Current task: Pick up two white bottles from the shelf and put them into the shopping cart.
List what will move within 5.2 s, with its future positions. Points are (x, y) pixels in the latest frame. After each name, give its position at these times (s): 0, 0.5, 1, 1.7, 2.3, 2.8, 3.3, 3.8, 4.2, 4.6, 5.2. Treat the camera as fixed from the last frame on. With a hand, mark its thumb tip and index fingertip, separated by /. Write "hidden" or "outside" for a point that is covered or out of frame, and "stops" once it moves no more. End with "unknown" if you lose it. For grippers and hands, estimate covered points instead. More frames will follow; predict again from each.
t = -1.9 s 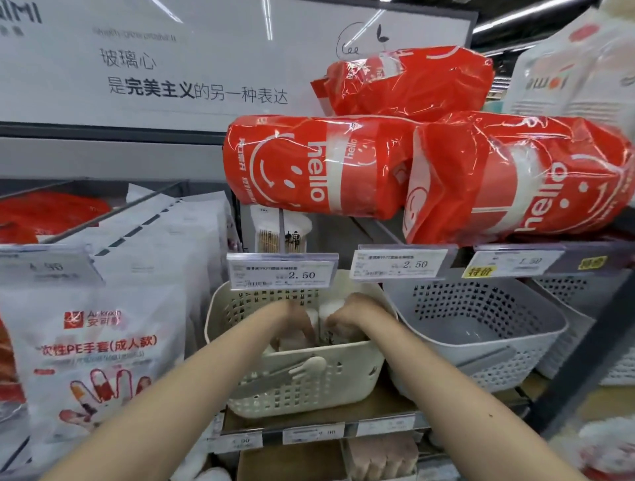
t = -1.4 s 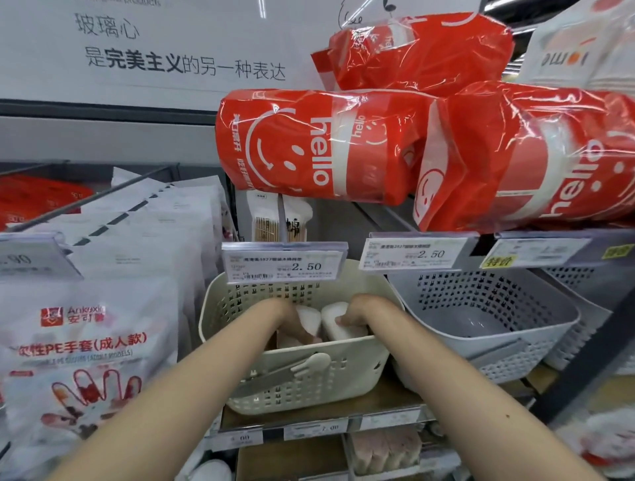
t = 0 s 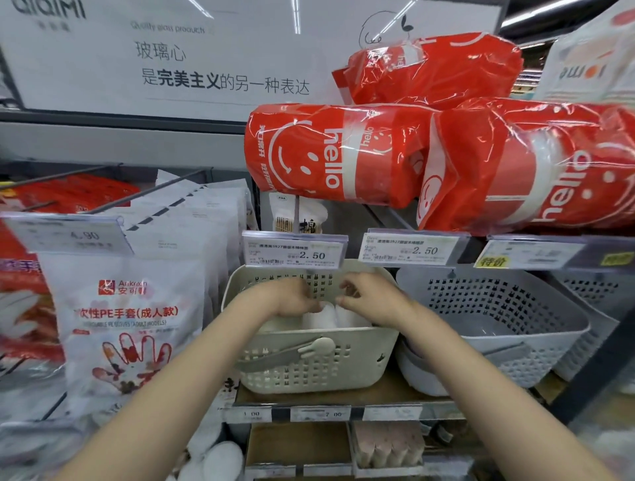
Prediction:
left hand: (323, 301)/(317, 296) outside/(181, 459) unknown
right hand: (336, 297)/(341, 287) (304, 446)/(288, 430) outside outside outside outside outside outside outside unknown

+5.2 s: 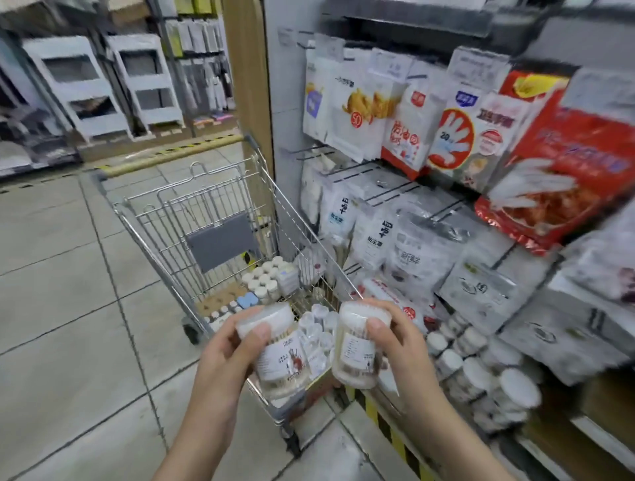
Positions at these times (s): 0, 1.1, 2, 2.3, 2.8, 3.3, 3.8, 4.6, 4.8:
round white cotton swab jar: (277, 352) outside outside outside outside outside outside hidden hidden
round white cotton swab jar: (359, 344) outside outside outside outside outside outside outside outside
left hand: (267, 339)/(272, 311) outside outside outside outside outside outside outside outside

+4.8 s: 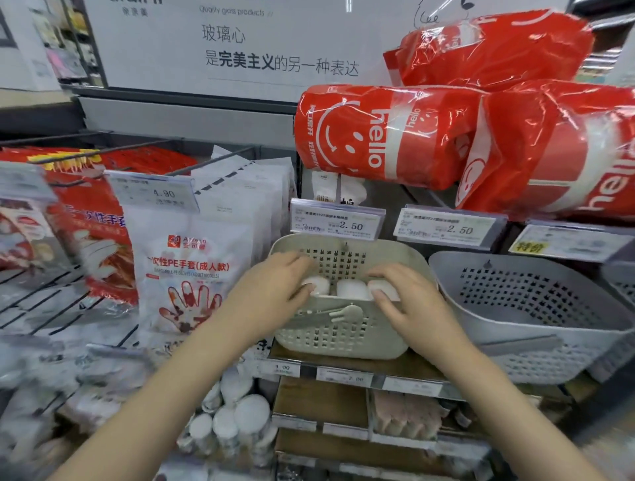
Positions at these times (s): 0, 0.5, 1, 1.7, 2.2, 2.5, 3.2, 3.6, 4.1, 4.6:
left hand: (315, 281)/(320, 257) outside outside outside outside outside outside outside outside outside
right hand: (373, 289)/(366, 274) outside outside outside outside outside outside outside outside outside

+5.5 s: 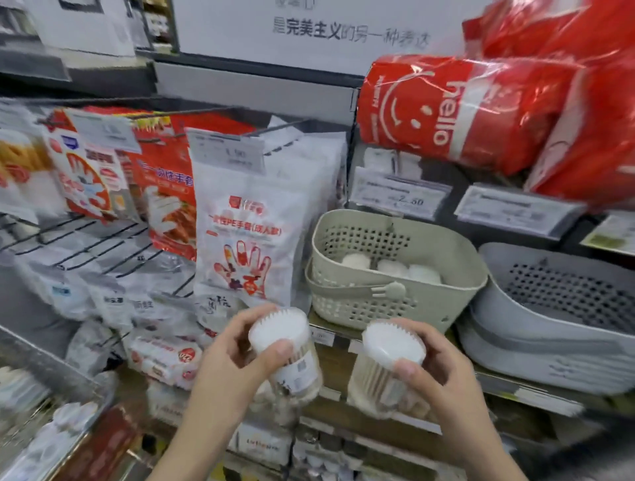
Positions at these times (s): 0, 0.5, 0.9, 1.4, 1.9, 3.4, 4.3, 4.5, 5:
round white cotton swab jar: (288, 355) (339, 217) (349, 234) (345, 232) (346, 245) (338, 260) (344, 266) stops
round white cotton swab jar: (385, 367) (435, 245) (390, 236) (358, 236) (352, 232) (350, 244) (350, 250) (348, 252) (347, 255)
left hand: (300, 338)/(279, 308) (352, 219)/(328, 193) (366, 244)/(362, 212) (357, 243)/(355, 213) (353, 260)/(348, 232) (335, 265)/(337, 245) (332, 245)/(351, 232) (333, 245)/(345, 231) (335, 252)/(348, 237)
right hand: (394, 379)/(384, 327) (447, 234)/(445, 226) (398, 213)/(400, 208) (349, 224)/(350, 218) (343, 239)/(343, 230) (345, 242)/(345, 236) (347, 248)/(355, 244) (355, 240)/(352, 239) (351, 243)/(348, 243)

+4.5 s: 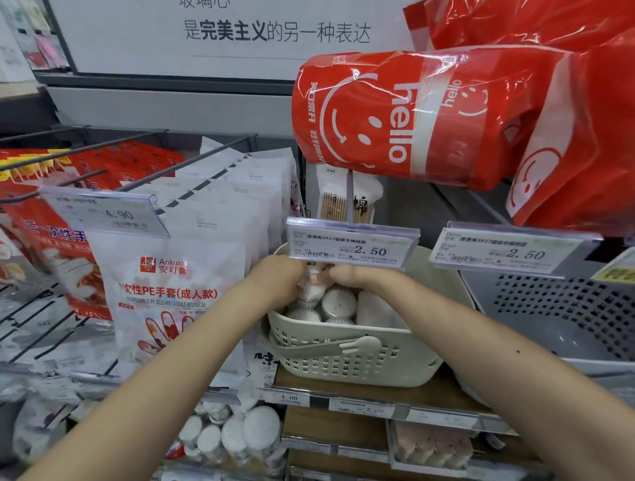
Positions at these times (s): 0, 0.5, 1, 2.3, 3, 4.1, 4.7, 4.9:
left hand: (292, 285)/(305, 264) (296, 293)/(309, 271) (302, 282)/(304, 275) (297, 356)/(307, 325) outside outside outside outside
right hand: (318, 274)/(314, 273) (313, 279)/(310, 278) (315, 276)/(319, 285) (366, 335)/(356, 310) outside outside outside outside

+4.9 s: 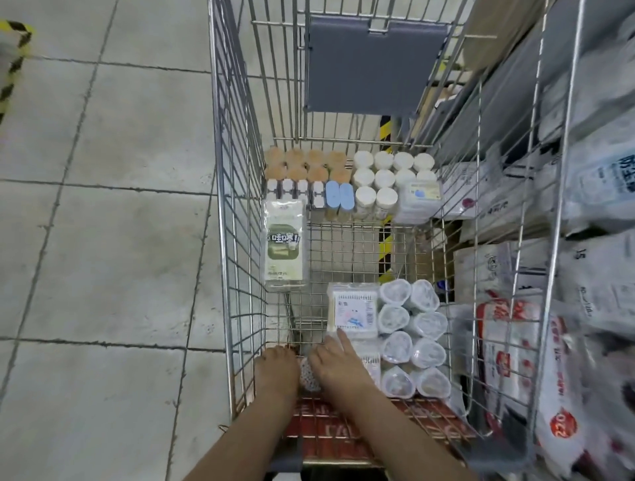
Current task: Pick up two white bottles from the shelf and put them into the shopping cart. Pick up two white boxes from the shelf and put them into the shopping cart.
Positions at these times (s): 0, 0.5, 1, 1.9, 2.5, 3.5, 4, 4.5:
round white cotton swab jar: (283, 372) (292, 364) outside hidden hidden hidden hidden hidden
round white cotton swab jar: (311, 373) (323, 369) outside hidden hidden hidden hidden hidden
left hand: (281, 365)/(281, 346) (282, 367)/(292, 326) outside/(214, 373) unknown
right hand: (333, 411)/(319, 373) (324, 415)/(323, 356) outside/(393, 404) unknown

